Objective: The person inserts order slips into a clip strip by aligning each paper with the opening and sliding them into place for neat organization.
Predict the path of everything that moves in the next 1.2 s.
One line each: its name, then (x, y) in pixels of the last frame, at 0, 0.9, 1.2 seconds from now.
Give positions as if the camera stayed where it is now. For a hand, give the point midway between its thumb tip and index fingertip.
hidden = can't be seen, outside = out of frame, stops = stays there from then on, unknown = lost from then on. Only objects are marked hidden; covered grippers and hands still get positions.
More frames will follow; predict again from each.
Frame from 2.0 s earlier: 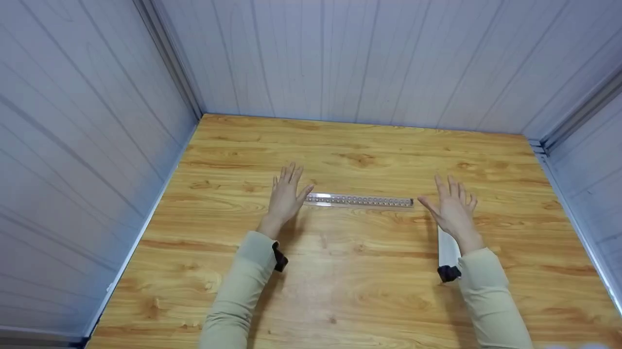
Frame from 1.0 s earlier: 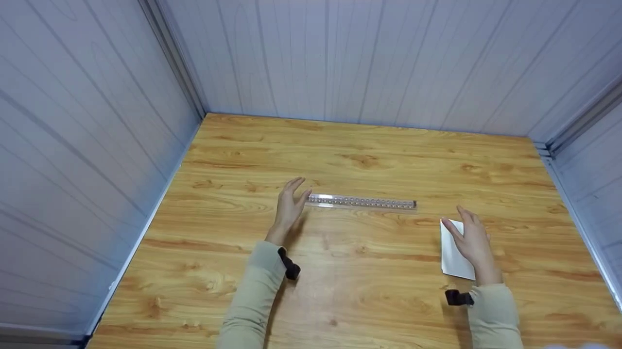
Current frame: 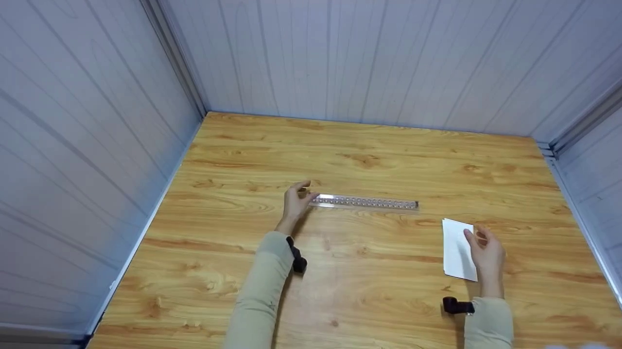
right hand: (469, 226) (473, 240) (468, 243)

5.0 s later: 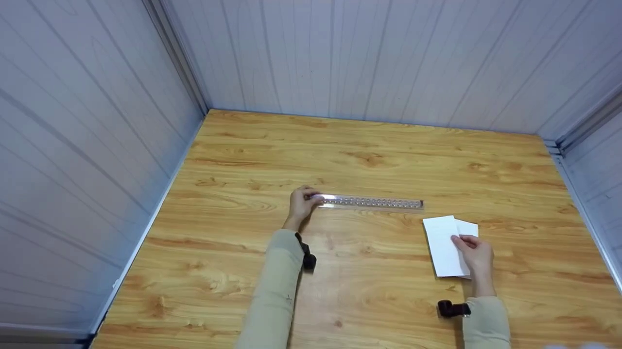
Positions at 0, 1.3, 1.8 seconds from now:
white paper order slip: (446, 246) (426, 235) (420, 233)
right hand: (453, 235) (431, 226) (425, 225)

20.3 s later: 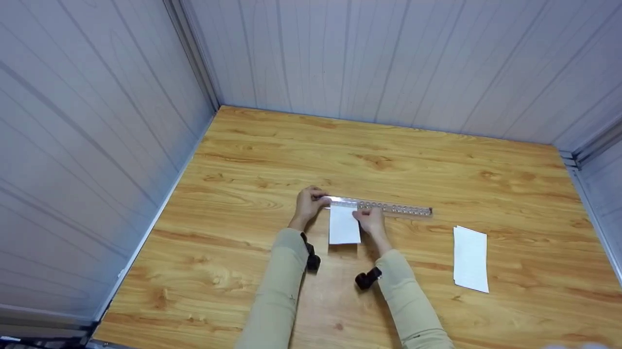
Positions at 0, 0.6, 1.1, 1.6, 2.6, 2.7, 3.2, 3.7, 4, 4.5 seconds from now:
white paper order slip: (344, 223) (339, 223) (336, 224) (334, 224) stops

